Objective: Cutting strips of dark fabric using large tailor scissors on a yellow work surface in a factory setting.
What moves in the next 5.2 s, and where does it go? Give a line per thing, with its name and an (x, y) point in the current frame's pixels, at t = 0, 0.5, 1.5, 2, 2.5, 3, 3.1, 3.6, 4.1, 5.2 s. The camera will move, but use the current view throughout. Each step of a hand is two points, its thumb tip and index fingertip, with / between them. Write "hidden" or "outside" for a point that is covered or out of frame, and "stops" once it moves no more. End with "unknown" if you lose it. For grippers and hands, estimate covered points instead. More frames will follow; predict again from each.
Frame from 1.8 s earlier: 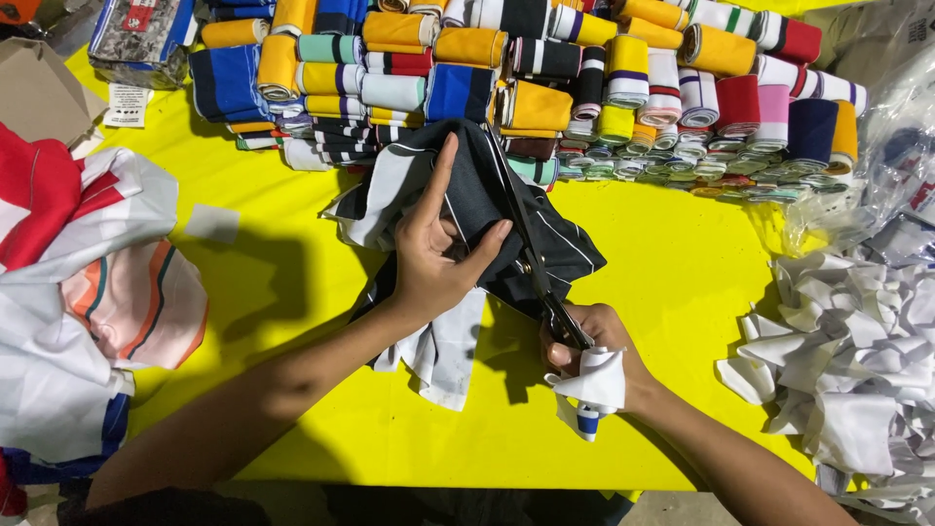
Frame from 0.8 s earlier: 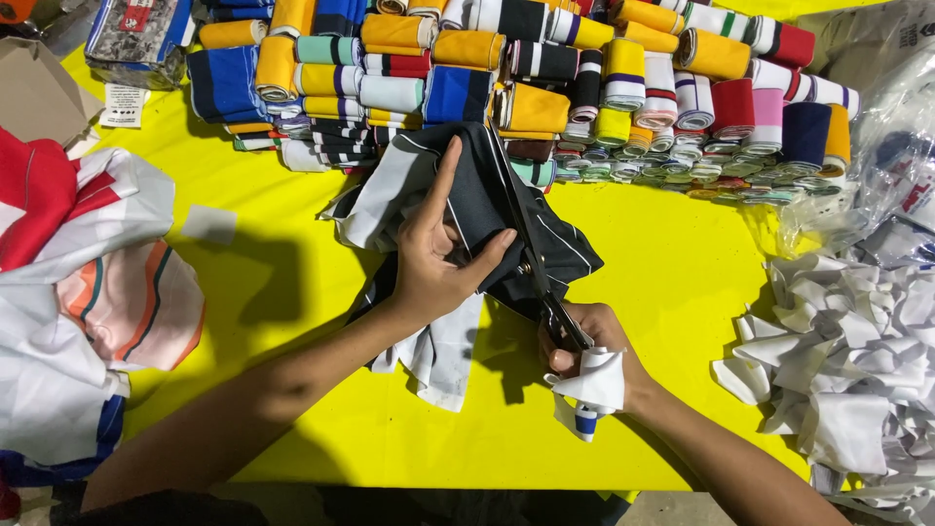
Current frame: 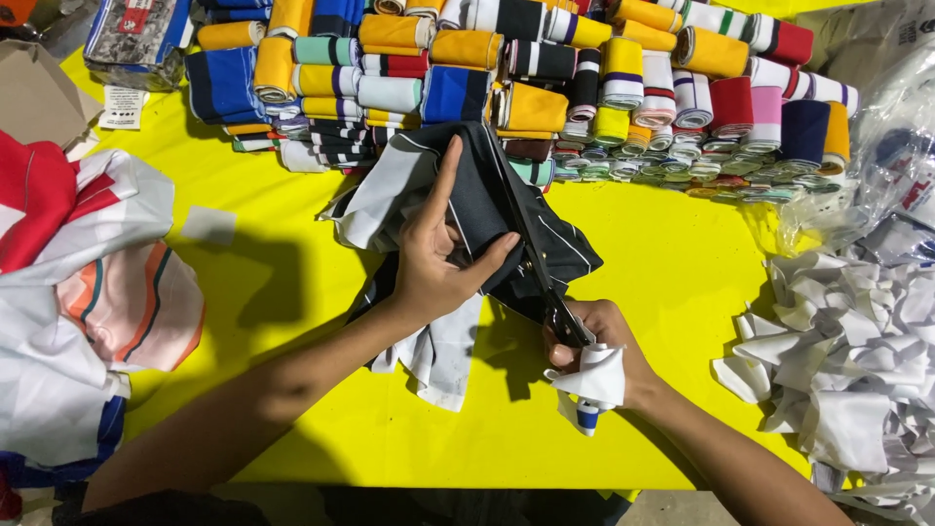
left hand: (510, 239)/(450, 140) (512, 244)/(456, 141) (482, 202)/(432, 125) (491, 212)/(437, 126) (493, 215)/(431, 125) (490, 209)/(427, 120) (491, 208)/(429, 119) (490, 208)/(427, 116) (490, 211)/(432, 123) (465, 197)/(418, 140)
right hand: (546, 342)/(554, 357) (544, 334)/(554, 354) (557, 356)/(561, 367) (555, 348)/(559, 362) (546, 333)/(556, 353) (549, 321)/(552, 337) (547, 323)/(552, 337) (547, 328)/(549, 342) (546, 326)/(545, 341) (544, 320)/(556, 342)

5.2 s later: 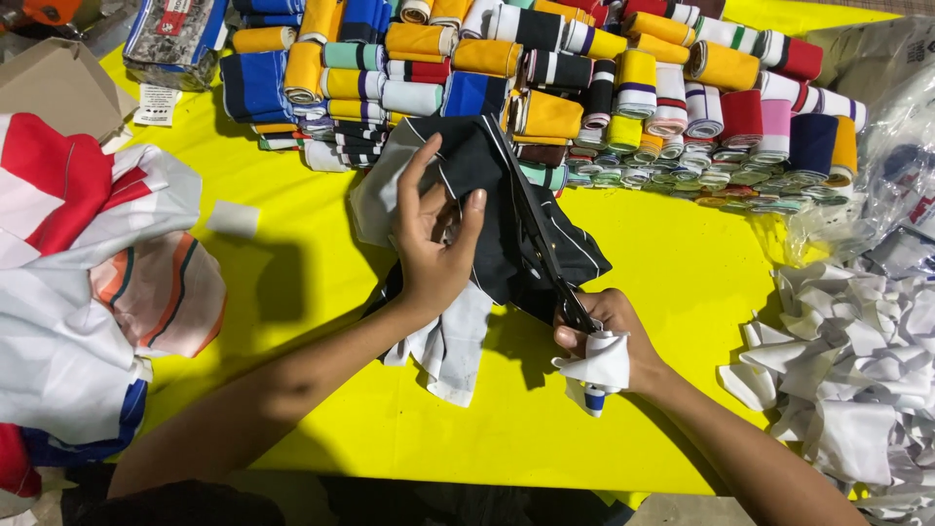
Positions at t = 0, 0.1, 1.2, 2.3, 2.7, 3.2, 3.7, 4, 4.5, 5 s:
left hand: (477, 201)/(434, 145) (474, 199)/(434, 146) (489, 204)/(450, 130) (515, 224)/(464, 140) (523, 224)/(469, 134) (527, 226)/(474, 136) (529, 229)/(479, 143) (490, 203)/(473, 147) (484, 189)/(450, 121) (481, 188)/(455, 123)
right hand: (551, 323)/(561, 345) (551, 323)/(563, 344) (560, 344)/(567, 353) (554, 329)/(561, 348) (561, 344)/(559, 352) (560, 335)/(559, 348) stops

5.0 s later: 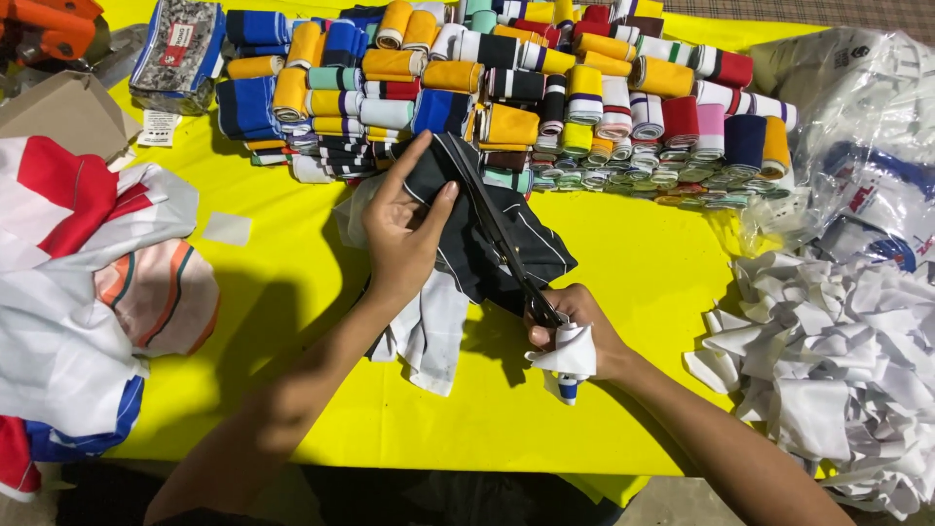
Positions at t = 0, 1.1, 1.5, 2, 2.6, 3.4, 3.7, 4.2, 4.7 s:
dark fabric with white lines and edges: (463, 238) (467, 231) (468, 234) (471, 236) (461, 215) stops
left hand: (449, 188)/(422, 131) (459, 199)/(416, 131) (469, 209)/(420, 133) (473, 214)/(422, 132) (471, 219)/(423, 125) (474, 227)/(434, 121) (477, 229)/(435, 123) (479, 230)/(435, 124) (479, 239)/(432, 131)
right hand: (524, 322)/(536, 341) (532, 314)/(541, 337) (534, 326)/(540, 347) (538, 327)/(543, 347) (543, 332)/(544, 341) (537, 329)/(546, 343) (531, 323)/(546, 343) stops

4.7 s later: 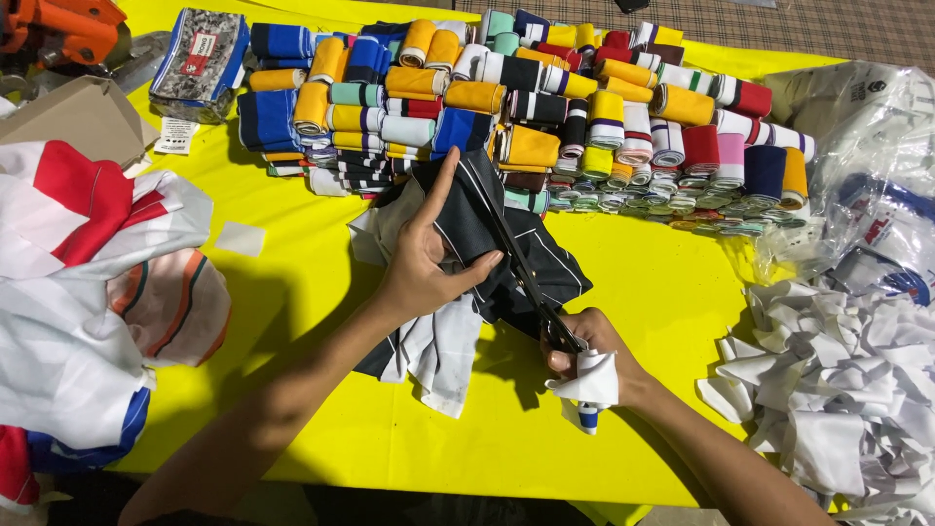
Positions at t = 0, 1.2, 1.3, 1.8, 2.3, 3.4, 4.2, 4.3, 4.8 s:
left hand: (494, 265)/(451, 158) (458, 207)/(408, 138) (461, 209)/(413, 138) (461, 214)/(422, 140) (470, 217)/(436, 142) (490, 237)/(449, 141) (491, 245)/(448, 143) (489, 245)/(448, 143) (487, 245)/(441, 143)
right hand: (542, 349)/(557, 369) (540, 347)/(555, 369) (541, 348)/(557, 370) (541, 359)/(557, 378) (550, 365)/(559, 377) (559, 372)/(557, 382) (542, 358)/(560, 375) stops

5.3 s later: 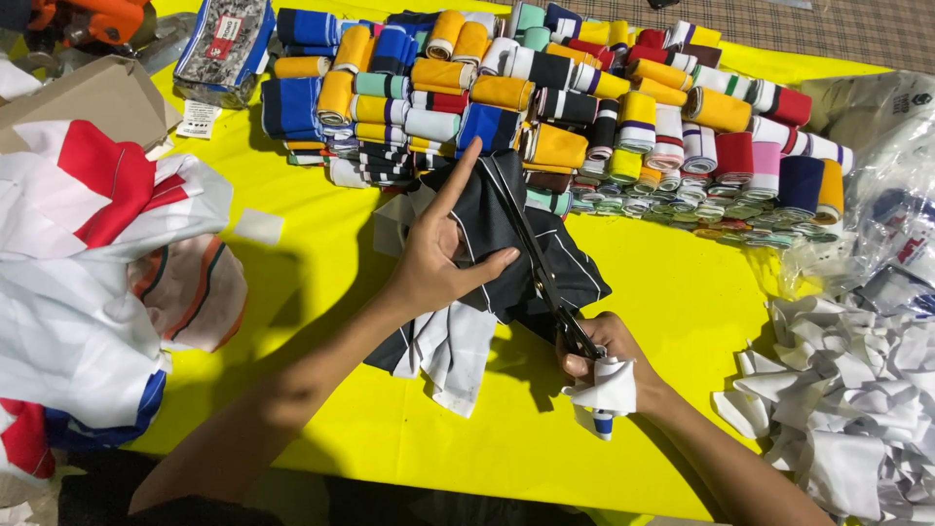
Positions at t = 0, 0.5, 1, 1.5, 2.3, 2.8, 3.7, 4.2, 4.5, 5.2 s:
dark fabric with white lines and edges: (492, 243) (505, 258) (506, 260) (503, 262) (498, 269) (492, 238) (494, 239) stops
left hand: (488, 224)/(451, 139) (503, 203)/(475, 141) (497, 215)/(460, 149) (494, 215)/(456, 144) (510, 245)/(476, 143) (510, 248)/(476, 150) (514, 252)/(476, 150) (517, 254)/(477, 151) (519, 255)/(477, 150) (521, 263)/(481, 153)
right hand: (555, 354)/(572, 373) (557, 348)/(572, 366) (551, 357)/(563, 390) (559, 371)/(567, 398) (568, 379)/(572, 400) (574, 380)/(566, 387) (558, 378)/(574, 397) (559, 374)/(571, 394) (558, 369)/(570, 380) (568, 371)/(569, 383)

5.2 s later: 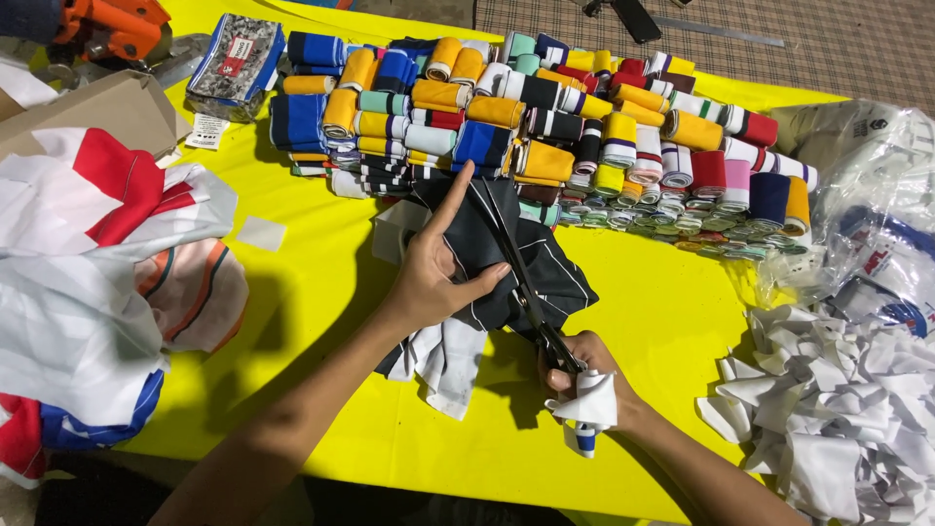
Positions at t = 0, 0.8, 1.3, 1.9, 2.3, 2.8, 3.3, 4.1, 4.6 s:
dark fabric with white lines and edges: (482, 254) (480, 270) (480, 278) (480, 283) (486, 281) (482, 256) (487, 271) stops
left hand: (505, 271)/(467, 168) (479, 229)/(448, 164) (496, 255)/(471, 164) (490, 257)/(466, 156) (491, 257)/(462, 153) (498, 267)/(468, 156) (492, 244)/(463, 163) (500, 252)/(463, 163) (500, 253)/(459, 160)
right hand: (549, 376)/(552, 390) (545, 375)/(556, 390) (545, 388)/(551, 408) (549, 382)/(556, 405) (541, 370)/(559, 392) (544, 371)/(561, 398) (541, 358)/(558, 388) (551, 375)/(558, 396) (540, 367)/(559, 391)

